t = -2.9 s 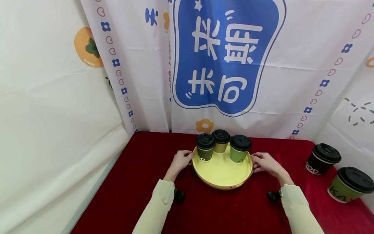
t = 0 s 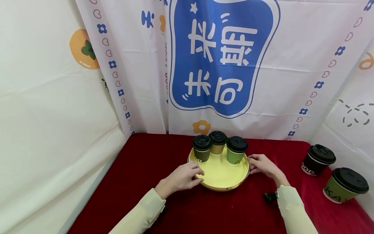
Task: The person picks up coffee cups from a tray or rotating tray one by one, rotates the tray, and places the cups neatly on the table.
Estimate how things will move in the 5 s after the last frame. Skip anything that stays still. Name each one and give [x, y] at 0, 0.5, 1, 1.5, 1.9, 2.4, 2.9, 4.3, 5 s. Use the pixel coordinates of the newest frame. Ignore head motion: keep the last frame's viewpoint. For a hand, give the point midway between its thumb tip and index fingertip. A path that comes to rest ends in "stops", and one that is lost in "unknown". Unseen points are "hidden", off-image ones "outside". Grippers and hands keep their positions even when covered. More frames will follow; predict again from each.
left hand: [198, 178] [198, 182] [197, 181] [193, 177] [191, 175] [200, 179] [201, 183] [194, 178] [206, 184]

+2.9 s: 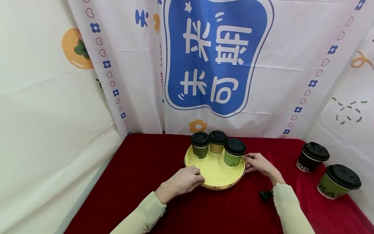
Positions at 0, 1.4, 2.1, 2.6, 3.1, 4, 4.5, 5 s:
light green coffee cup with black lid: [234, 153] [235, 156] [234, 156] [234, 157] [234, 159] [233, 163] stops
left hand: [198, 182] [191, 178] [203, 184] [202, 184] [195, 181] [195, 179] [207, 181] [206, 184]

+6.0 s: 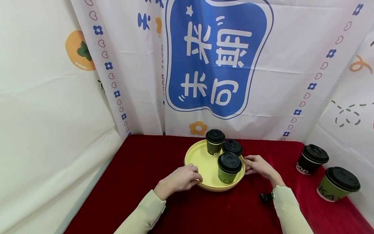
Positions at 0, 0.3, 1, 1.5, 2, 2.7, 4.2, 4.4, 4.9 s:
left hand: [195, 182] [195, 182] [191, 160] [185, 152] [182, 151] [181, 157] stops
right hand: [237, 160] [237, 160] [237, 160] [237, 160] [237, 160] [245, 155] [218, 153] [215, 157] [216, 161]

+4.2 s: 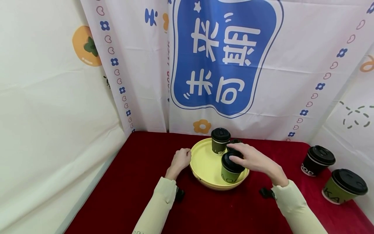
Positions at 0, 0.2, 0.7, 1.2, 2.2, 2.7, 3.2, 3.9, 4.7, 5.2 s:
light green coffee cup with black lid: [232, 168] [232, 168] [231, 168] [230, 167] [251, 163] [273, 166] [293, 174] [311, 183] stops
right hand: [223, 152] [220, 156] [220, 160] [221, 158] [248, 150] [270, 151] [287, 158] [300, 166] [299, 167] [296, 158]

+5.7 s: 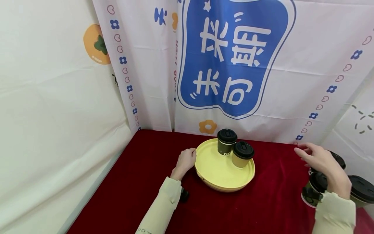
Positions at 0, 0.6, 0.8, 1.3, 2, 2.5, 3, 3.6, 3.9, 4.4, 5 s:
left hand: [191, 150] [192, 150] [192, 150] [191, 150] [191, 149] [198, 153] [202, 168] [202, 180] [200, 179] [198, 175] [200, 169]
right hand: [290, 148] [264, 151] [259, 154] [248, 160] stops

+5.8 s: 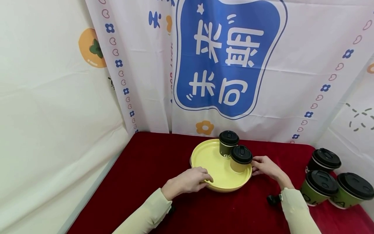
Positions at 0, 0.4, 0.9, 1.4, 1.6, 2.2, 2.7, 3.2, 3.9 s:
left hand: [205, 183] [201, 182] [198, 178] [203, 174] [211, 175] [209, 186] [204, 183] [201, 182] [212, 185]

